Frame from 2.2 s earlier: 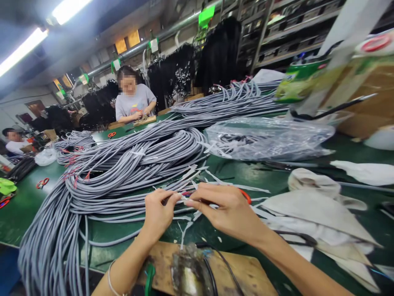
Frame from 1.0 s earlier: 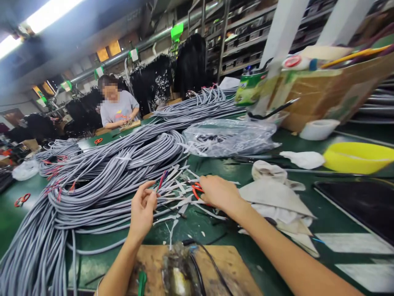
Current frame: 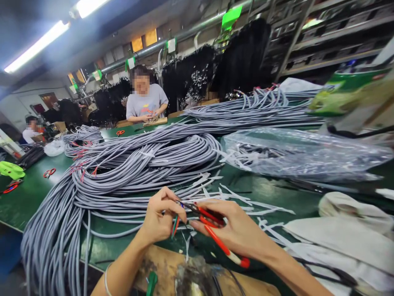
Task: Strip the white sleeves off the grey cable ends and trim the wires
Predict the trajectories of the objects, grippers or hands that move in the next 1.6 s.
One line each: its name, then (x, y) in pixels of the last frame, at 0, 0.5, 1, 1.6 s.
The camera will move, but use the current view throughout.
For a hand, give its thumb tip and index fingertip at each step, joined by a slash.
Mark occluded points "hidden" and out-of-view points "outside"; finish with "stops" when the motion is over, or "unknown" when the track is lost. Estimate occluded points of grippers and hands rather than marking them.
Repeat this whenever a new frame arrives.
red-handled scissors: (214, 225) (232, 221) (224, 213) (226, 209)
grey cable: (178, 209) (194, 208) (187, 203) (195, 216)
left hand: (181, 205)/(184, 226) (197, 209)/(194, 194) (187, 197)/(194, 200) (199, 219)/(200, 224)
right hand: (188, 217)/(207, 226) (198, 206)/(214, 214) (191, 205)/(211, 210) (194, 203)/(210, 207)

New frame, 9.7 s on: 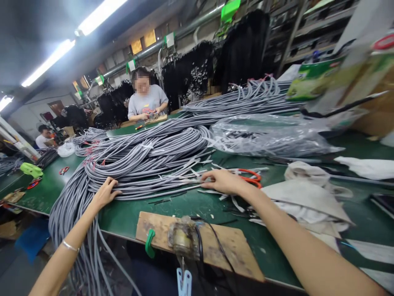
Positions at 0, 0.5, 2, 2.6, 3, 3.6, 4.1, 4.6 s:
left hand: (119, 187)/(119, 186) (118, 161)/(123, 154) (173, 182)/(178, 177) (174, 184)/(180, 181) (175, 185)/(182, 183) (174, 180)/(177, 182) (174, 181)/(177, 181) (176, 184)/(180, 184)
right hand: (202, 183)/(201, 183) (196, 172)/(192, 167) (182, 179)/(181, 186) (180, 182)/(179, 188) (180, 180)/(180, 187) (184, 176)/(186, 183) (184, 178)/(187, 187) (182, 180)/(189, 195)

